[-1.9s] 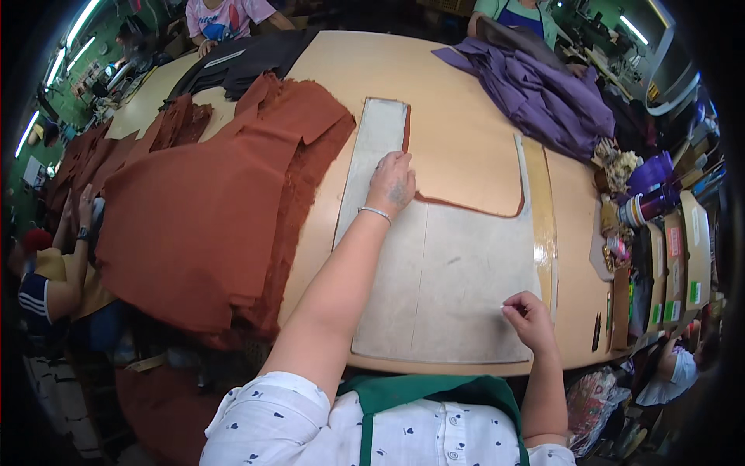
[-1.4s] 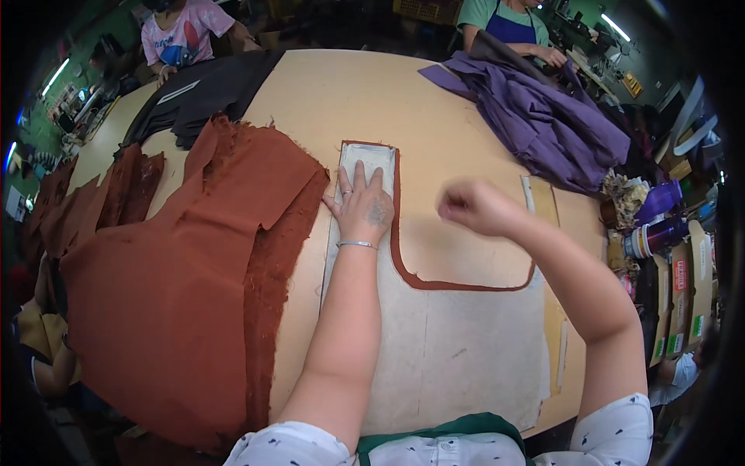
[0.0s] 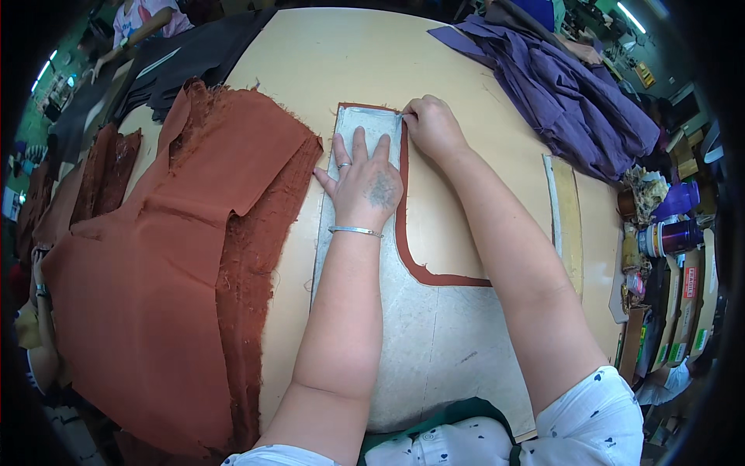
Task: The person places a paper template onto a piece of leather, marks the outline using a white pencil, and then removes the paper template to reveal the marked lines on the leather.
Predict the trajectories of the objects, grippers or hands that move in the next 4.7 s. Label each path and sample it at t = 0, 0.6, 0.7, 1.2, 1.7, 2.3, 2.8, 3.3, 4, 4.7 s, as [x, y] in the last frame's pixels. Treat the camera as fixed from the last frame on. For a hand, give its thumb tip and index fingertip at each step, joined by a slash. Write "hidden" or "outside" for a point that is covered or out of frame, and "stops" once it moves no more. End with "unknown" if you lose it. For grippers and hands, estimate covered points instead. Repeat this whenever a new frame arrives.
small white marking pencil: [402, 114] [483, 192] [496, 207] [550, 278] [537, 275] [397, 238] [502, 276] [569, 232] [575, 226] [562, 226]
U-shaped paper template: [448, 329] [448, 329] [448, 329] [448, 329] [448, 329] [448, 329] [448, 329] [448, 329] [486, 330] [475, 329]
left hand: [383, 165]/[381, 136] [384, 163]/[383, 137] [382, 162]/[379, 137] [375, 157]/[369, 134] [519, 349]/[529, 325] unknown
right hand: [408, 113]/[407, 113] [419, 259]/[411, 248] [436, 278]/[427, 267] [557, 279]/[556, 274] [541, 276]/[538, 271] [407, 239]/[407, 236] [514, 279]/[511, 271] [575, 234]/[572, 232] [577, 227]/[574, 227] [568, 231]/[566, 229]

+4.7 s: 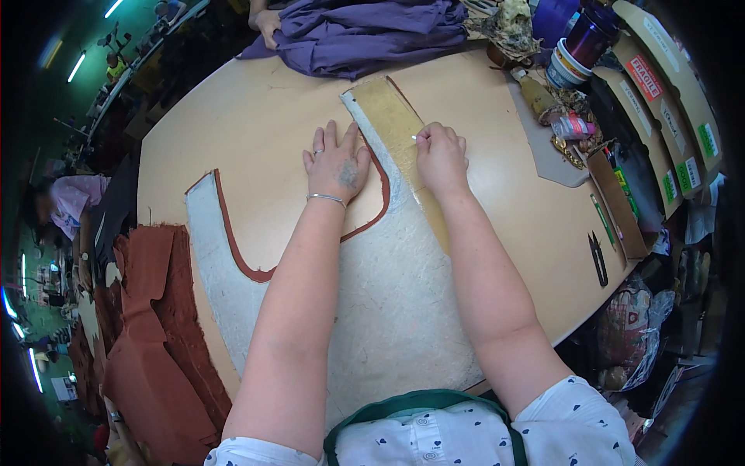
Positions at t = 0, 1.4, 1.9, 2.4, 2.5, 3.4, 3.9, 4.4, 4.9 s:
small white marking pencil: [414, 137] [415, 136] [409, 138] [416, 137] [392, 173] [392, 164] [350, 93] [410, 80] [398, 90]
U-shaped paper template: [367, 291] [366, 287] [365, 292] [352, 299] stops
left hand: [364, 147]/[352, 121] [367, 147]/[353, 121] [362, 144]/[348, 122] [454, 248]/[442, 205] [454, 248]/[443, 207] [457, 248]/[446, 208] [457, 251]/[448, 212] [452, 250]/[445, 211] [360, 140]/[352, 121]
right hand: [423, 136]/[425, 136] [420, 135]/[423, 133] [415, 136]/[417, 135] [418, 139]/[420, 135] [398, 167]/[398, 162] [393, 153]/[391, 151] [350, 86]/[351, 84] [411, 73]/[414, 75] [403, 86]/[406, 84]

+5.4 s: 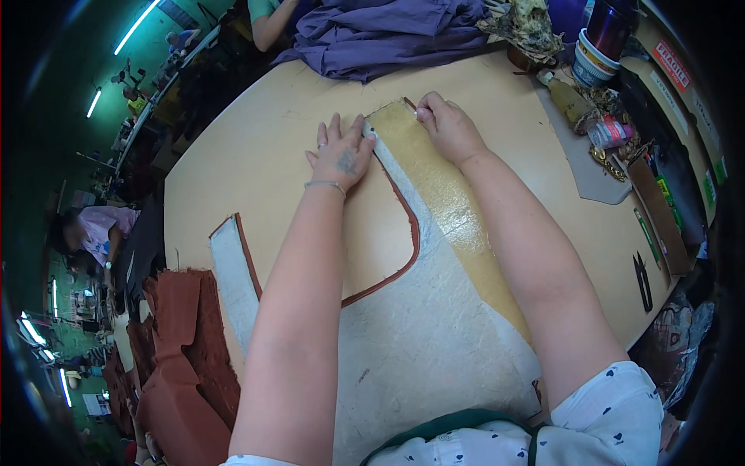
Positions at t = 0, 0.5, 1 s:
left hand: [371, 136]/[359, 117] [371, 139]/[350, 120] [353, 139]/[347, 115]

